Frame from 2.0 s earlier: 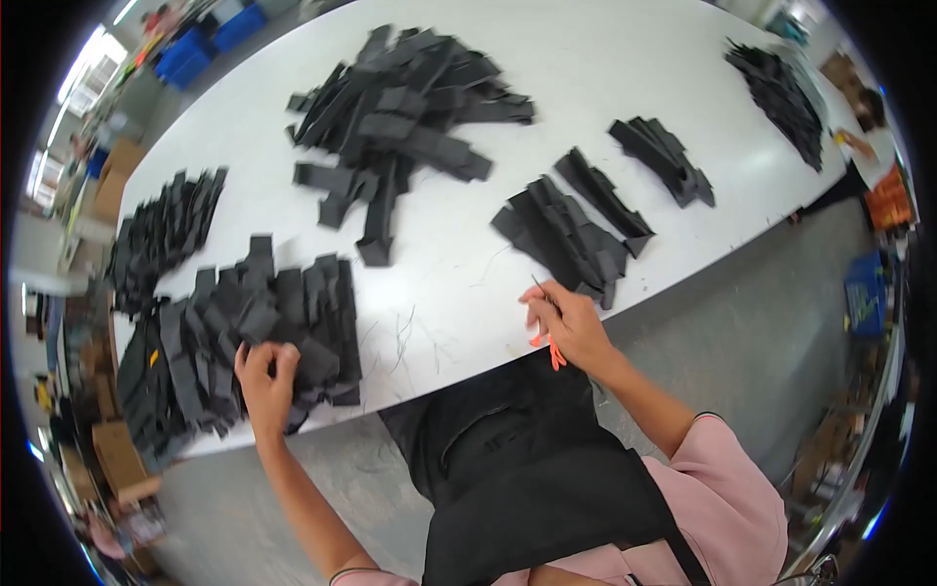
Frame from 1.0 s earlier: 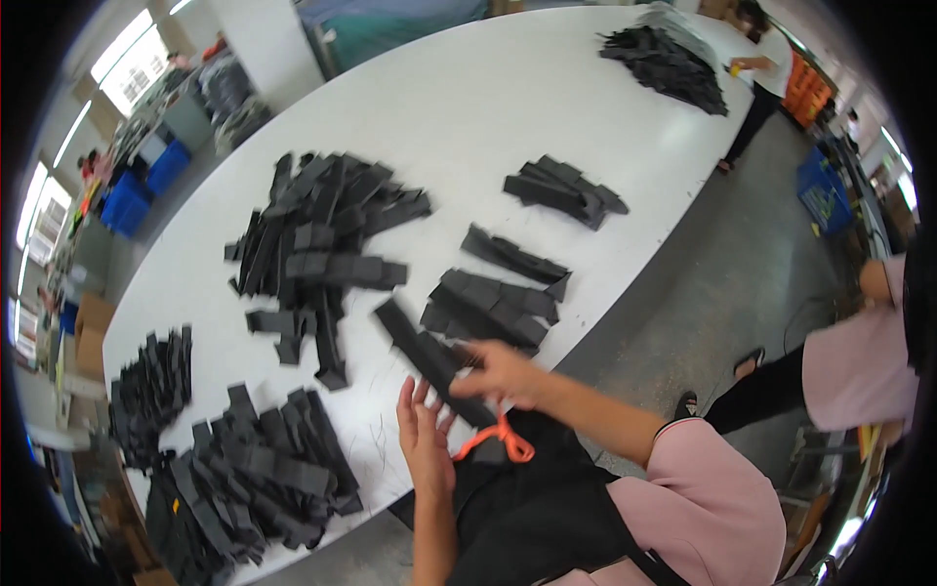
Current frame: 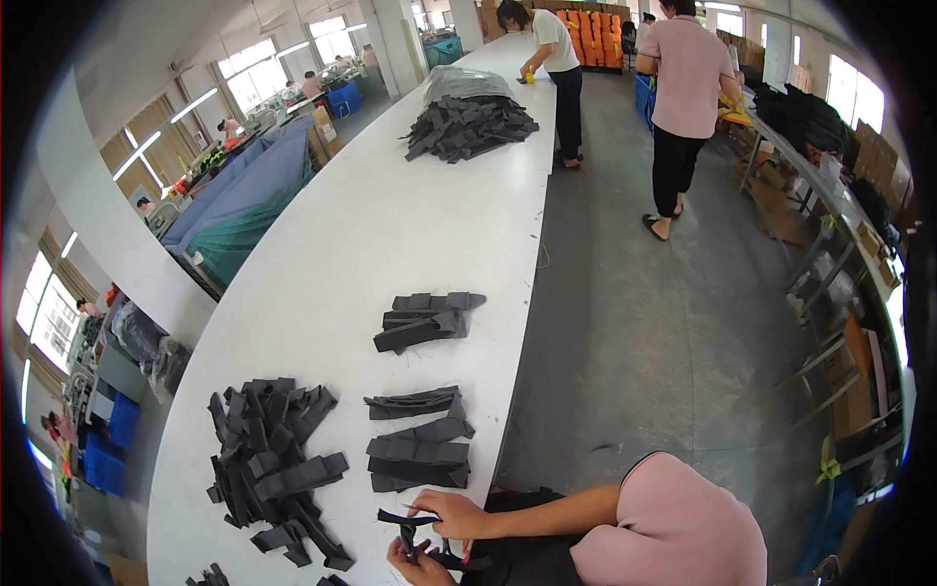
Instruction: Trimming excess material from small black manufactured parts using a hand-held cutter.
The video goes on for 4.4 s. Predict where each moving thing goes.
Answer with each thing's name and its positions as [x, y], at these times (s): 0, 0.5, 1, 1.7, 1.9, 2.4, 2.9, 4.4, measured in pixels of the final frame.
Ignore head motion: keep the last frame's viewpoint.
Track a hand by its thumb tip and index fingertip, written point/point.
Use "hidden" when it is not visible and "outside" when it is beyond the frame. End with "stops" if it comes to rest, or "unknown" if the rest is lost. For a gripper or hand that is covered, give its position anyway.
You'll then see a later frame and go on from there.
thread snips with orange cord: [422, 511] [423, 539] [425, 572] outside outside outside outside outside
black sewn fabric strap: [414, 539] [428, 546] outside outside outside outside outside outside
left hand: [421, 552]/[405, 538] [419, 556]/[428, 555] outside outside outside outside outside outside
right hand: [439, 523]/[414, 512] [446, 537]/[429, 537] [435, 580]/[407, 565] [449, 584]/outside [448, 584]/outside outside outside outside

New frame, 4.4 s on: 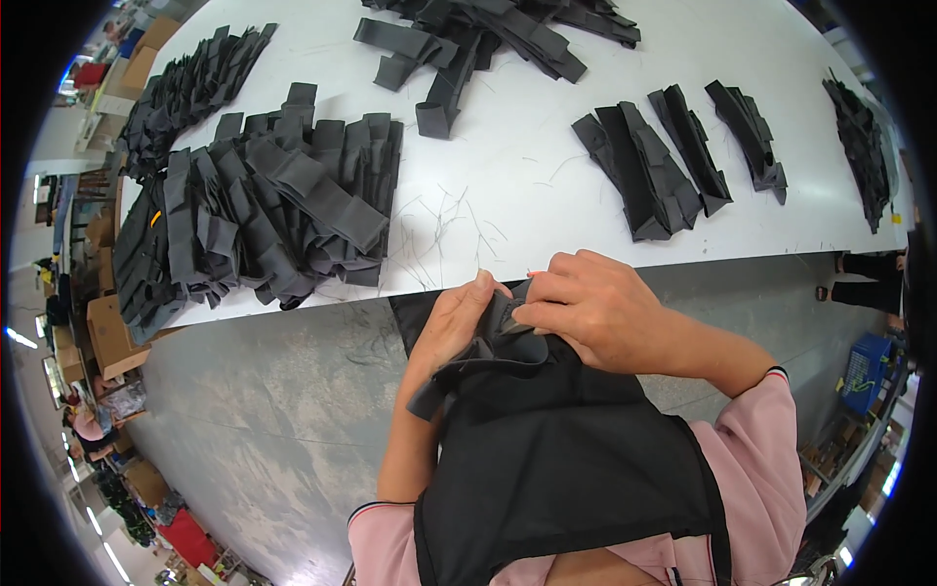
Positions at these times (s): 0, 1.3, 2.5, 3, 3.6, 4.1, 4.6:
thread snips with orange cord: [520, 327] [517, 337] [564, 280] [529, 301] [521, 305] [535, 301] [530, 301]
black sewn fabric strap: [490, 344] [491, 361] [506, 269] [472, 265] stops
left hand: [483, 269]/[509, 304] [503, 283]/[523, 321] [500, 305]/[490, 266] [499, 303]/[476, 264] [500, 302]/[472, 262] [498, 298]/[477, 272] [500, 302]/[481, 274]
right hand: [551, 323]/[534, 316] [544, 335]/[535, 329] [534, 282]/[532, 276] [546, 321]/[543, 293] [538, 319]/[532, 292] stops

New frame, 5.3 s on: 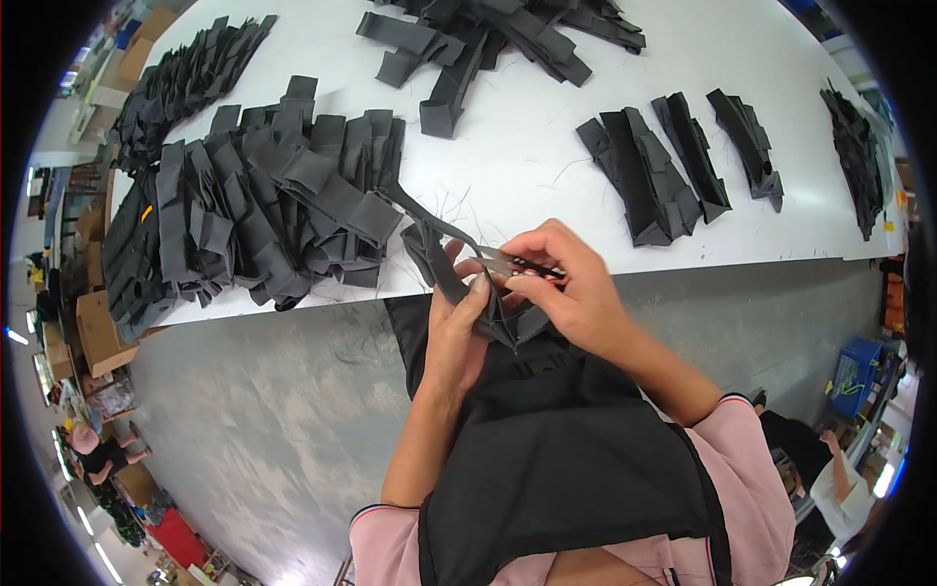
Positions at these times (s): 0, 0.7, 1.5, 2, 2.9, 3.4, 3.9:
thread snips with orange cord: [520, 265] [511, 330] [519, 345] [524, 335] [545, 307] [547, 302] [550, 302]
black sewn fabric strap: [461, 275] [462, 274] [463, 276] [469, 262] [475, 268] [482, 269] [486, 272]
left hand: [480, 273]/[463, 245] [431, 268]/[479, 247] [435, 269]/[481, 251] [447, 276]/[490, 249] [452, 276]/[477, 251] [460, 274]/[487, 257] [466, 277]/[490, 265]
right hand: [510, 281]/[511, 255] [519, 341]/[514, 317] [531, 356]/[528, 335] [536, 344]/[533, 324] [550, 320]/[552, 299] [558, 312]/[557, 291] [561, 312]/[562, 292]

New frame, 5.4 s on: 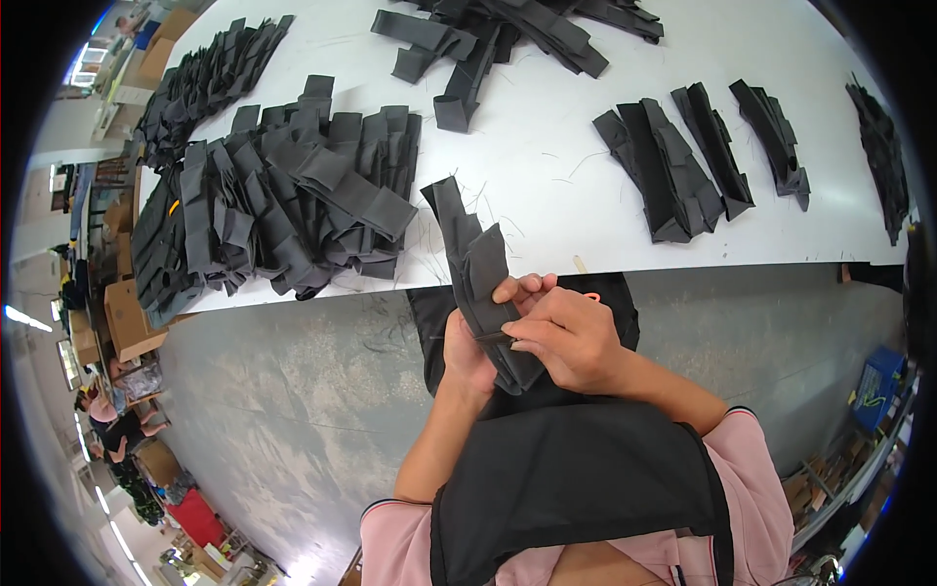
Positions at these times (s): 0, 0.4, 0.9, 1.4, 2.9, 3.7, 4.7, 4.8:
thread snips with orange cord: [507, 340] [506, 340] [518, 334] [530, 311] [509, 263] [527, 268] [537, 266] [537, 269]
left hand: [494, 290]/[500, 302] [492, 291]/[497, 298] [487, 287]/[495, 293] [450, 279]/[477, 244] [485, 300]/[476, 272] [500, 312]/[490, 276] stops
right hand: [521, 345]/[516, 330] [522, 346]/[516, 328] [531, 342]/[529, 323] [507, 331]/[497, 298] [516, 271]/[506, 245] [537, 280]/[533, 257] [543, 278]/[540, 252] [544, 278]/[537, 255]

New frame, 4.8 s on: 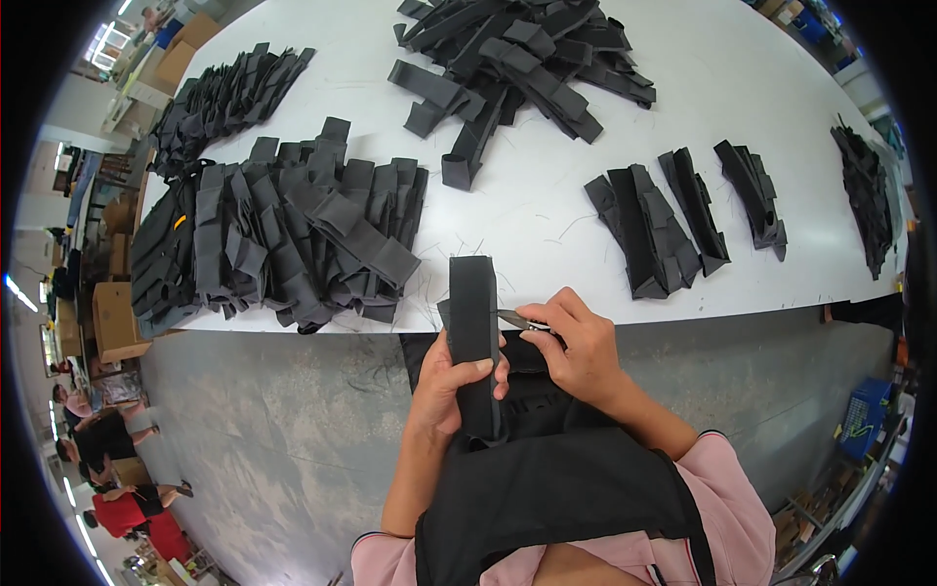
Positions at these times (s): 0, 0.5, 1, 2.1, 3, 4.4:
thread snips with orange cord: [527, 322] [532, 330] [501, 325] [533, 292] [550, 313] [553, 313]
black sewn fabric strap: [476, 344] [482, 348] [487, 351] [500, 360] [493, 375] [491, 347]
left hand: [490, 366]/[484, 329] [498, 365]/[492, 331] [507, 372]/[500, 329] [483, 306]/[505, 287] [490, 316]/[515, 305] [508, 338]/[513, 315]
right hand: [533, 331]/[528, 310] [532, 334]/[529, 317] [513, 336]/[502, 317] [534, 301]/[532, 276] [547, 320]/[529, 303] [559, 322]/[546, 305]

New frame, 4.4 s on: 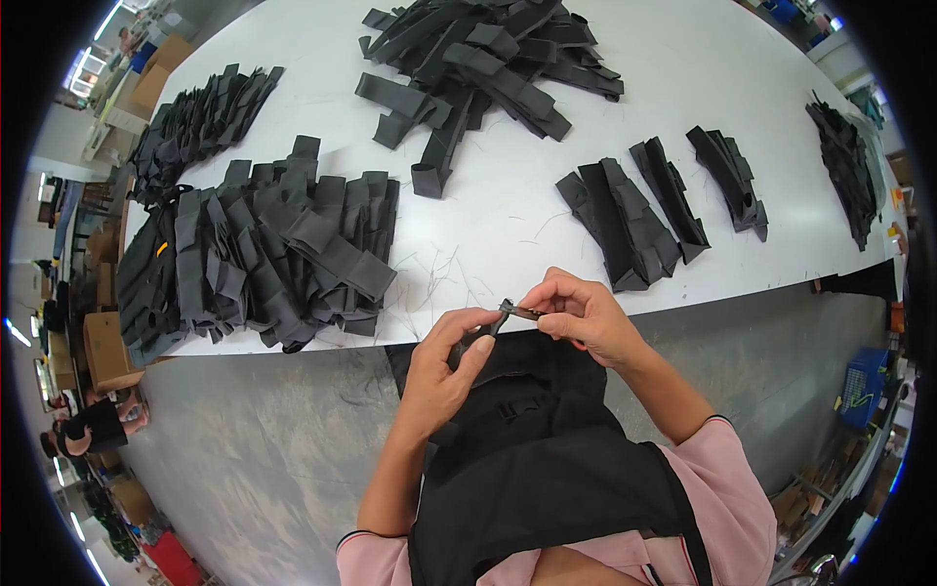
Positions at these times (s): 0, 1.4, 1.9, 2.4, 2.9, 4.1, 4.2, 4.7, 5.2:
thread snips with orange cord: [530, 314] [509, 254] [508, 326] [518, 326] [509, 320] [493, 331] [491, 332] [508, 338] [511, 367]
left hand: [487, 341]/[491, 318] [493, 354]/[500, 332] [481, 332]/[481, 321] [478, 335]/[479, 326] [470, 333]/[490, 330] [490, 338]/[484, 324] [490, 338]/[483, 323] [492, 341]/[482, 324] [482, 351]/[475, 335]
right hand: [537, 323]/[523, 306] [487, 269]/[487, 273] [516, 333]/[511, 309] [518, 333]/[513, 313] [511, 333]/[503, 313] [500, 340]/[495, 320] [500, 340]/[495, 320] [511, 342]/[509, 318] [500, 369]/[491, 360]

